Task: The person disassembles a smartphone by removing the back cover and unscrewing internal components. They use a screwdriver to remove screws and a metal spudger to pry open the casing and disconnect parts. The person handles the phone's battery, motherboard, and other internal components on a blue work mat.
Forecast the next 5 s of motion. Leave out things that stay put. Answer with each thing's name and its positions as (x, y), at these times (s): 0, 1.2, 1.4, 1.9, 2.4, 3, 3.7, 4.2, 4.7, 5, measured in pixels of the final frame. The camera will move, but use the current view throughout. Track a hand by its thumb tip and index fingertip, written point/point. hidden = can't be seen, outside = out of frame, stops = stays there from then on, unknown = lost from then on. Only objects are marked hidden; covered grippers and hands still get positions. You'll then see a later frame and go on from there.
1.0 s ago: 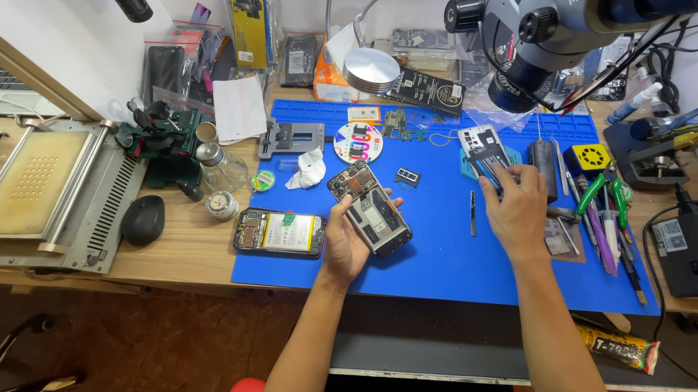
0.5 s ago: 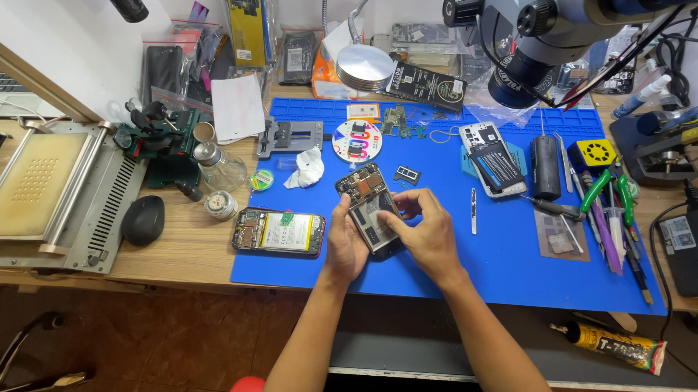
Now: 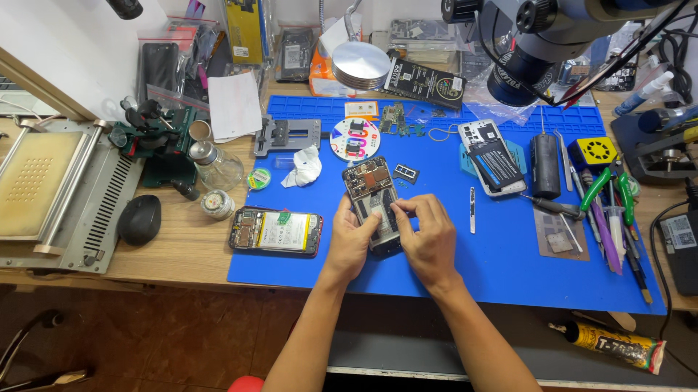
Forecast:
opened smartphone chassis without battery: (375, 206) (375, 205) (374, 205) (372, 206) (368, 213) (374, 230) stops
black and gold printed package: (425, 84) (425, 84) (425, 84) (425, 84) (425, 84) (417, 73) (421, 74) (347, 129) (312, 119) (313, 121)
left hand: (380, 213)/(372, 185) (377, 210)/(372, 188) (377, 209)/(373, 189) (373, 209)/(369, 189) (369, 224)/(351, 192) (370, 223)/(357, 206) (368, 223)/(353, 205) (339, 111)/(318, 91) (269, 99)/(281, 80) (264, 103)/(280, 81)
right hand: (394, 205)/(398, 208) (394, 207)/(396, 205) (395, 207)/(398, 212) (392, 211)/(393, 210) (407, 204)/(407, 193) (427, 104)/(448, 59) (432, 103)/(449, 66) (368, 157)/(376, 109) (421, 103)/(404, 111) (426, 99)/(405, 104)

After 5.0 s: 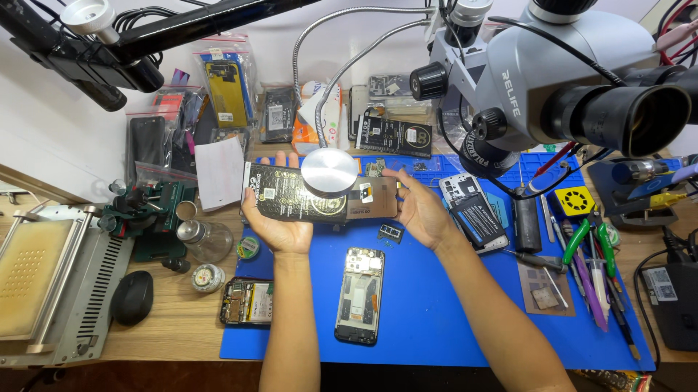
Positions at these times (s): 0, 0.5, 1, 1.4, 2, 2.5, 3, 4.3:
black and gold printed package: (296, 195) (297, 194) (303, 191) (315, 203) (338, 194) (325, 215) (326, 215) (354, 228)
brown screen protector sheet: (372, 198) (371, 198) (377, 194) (386, 200) (403, 200) (397, 203) (396, 201) (393, 172)
left hand: (246, 186)/(261, 158) (249, 185)/(266, 159) (267, 180)/(272, 166) (310, 210)/(307, 198) (345, 280)/(322, 256) (290, 234)/(293, 225) (291, 236)/(294, 228) (347, 250)/(341, 232)
right hand: (403, 168)/(384, 168) (400, 174)/(383, 173) (398, 183)/(390, 171) (388, 202)/(388, 179) (407, 203)/(412, 180) (404, 206)/(410, 183) (402, 206)/(410, 181) (398, 178)/(402, 156)

